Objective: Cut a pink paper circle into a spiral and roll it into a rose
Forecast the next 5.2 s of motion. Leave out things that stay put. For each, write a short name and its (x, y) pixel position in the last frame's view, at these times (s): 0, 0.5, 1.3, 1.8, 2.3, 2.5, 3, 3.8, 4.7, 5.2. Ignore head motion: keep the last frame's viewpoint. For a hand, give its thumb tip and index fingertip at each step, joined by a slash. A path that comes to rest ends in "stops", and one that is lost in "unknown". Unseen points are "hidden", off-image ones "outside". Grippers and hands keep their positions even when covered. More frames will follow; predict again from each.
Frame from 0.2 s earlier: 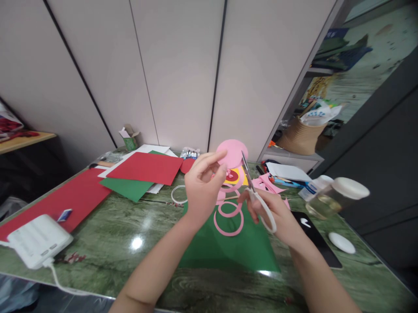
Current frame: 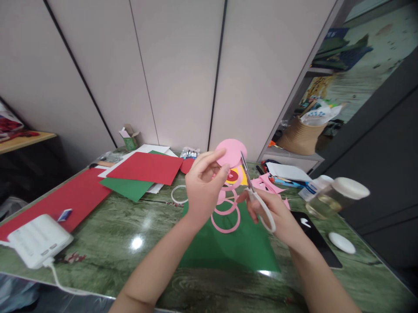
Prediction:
left hand: (227, 167)/(225, 151) (229, 169)/(231, 155) (225, 166)/(224, 152) (228, 169)/(230, 154) (221, 165)/(227, 156) (223, 165)/(224, 152) (228, 169)/(230, 154) (221, 164)/(226, 155) (225, 167)/(231, 159) (223, 164)/(227, 155)

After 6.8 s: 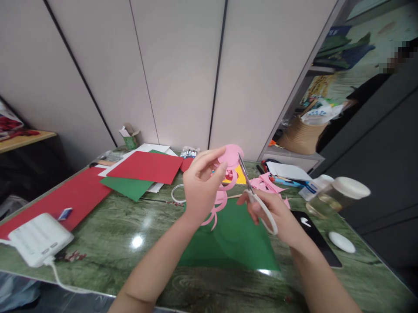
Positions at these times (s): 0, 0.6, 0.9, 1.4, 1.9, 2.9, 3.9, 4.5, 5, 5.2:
left hand: (225, 164)/(225, 150) (226, 167)/(231, 156) (222, 164)/(227, 156) (222, 161)/(221, 149) (228, 167)/(227, 153) (224, 162)/(223, 151) (225, 164)/(225, 151) (228, 164)/(225, 151) (230, 169)/(232, 154) (228, 166)/(228, 152)
right hand: (245, 203)/(239, 207) (253, 204)/(240, 207) (247, 206)/(242, 209) (245, 207)/(243, 211) (252, 206)/(242, 208) (245, 206)/(241, 210) (246, 206)/(239, 209) (245, 206)/(241, 209) (256, 208)/(239, 207) (253, 208)/(240, 208)

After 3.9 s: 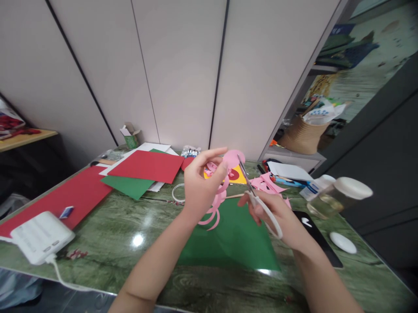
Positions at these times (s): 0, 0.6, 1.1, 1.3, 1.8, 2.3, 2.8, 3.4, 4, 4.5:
pink paper circle with spiral cut: (232, 161) (233, 158) (236, 163) (234, 162) (229, 162) (232, 162) (234, 164) (218, 194) (216, 204) (216, 188)
white-handled scissors: (253, 194) (252, 192) (255, 195) (255, 195) (251, 192) (253, 193) (255, 195) (254, 199) (261, 213) (270, 215)
left hand: (226, 163)/(226, 150) (229, 164)/(226, 151) (231, 168)/(233, 153) (229, 166)/(229, 151) (221, 162)/(224, 153) (230, 165)/(230, 152) (228, 169)/(234, 156) (224, 173)/(232, 167) (223, 192)/(234, 192) (222, 178)/(228, 178)
right hand: (247, 206)/(240, 208) (246, 206)/(242, 209) (257, 208)/(239, 207) (253, 207)/(240, 208) (246, 208)/(244, 214) (246, 208)/(243, 212) (250, 207)/(246, 212) (254, 216)/(251, 220) (265, 232)/(267, 234) (269, 218)/(276, 225)

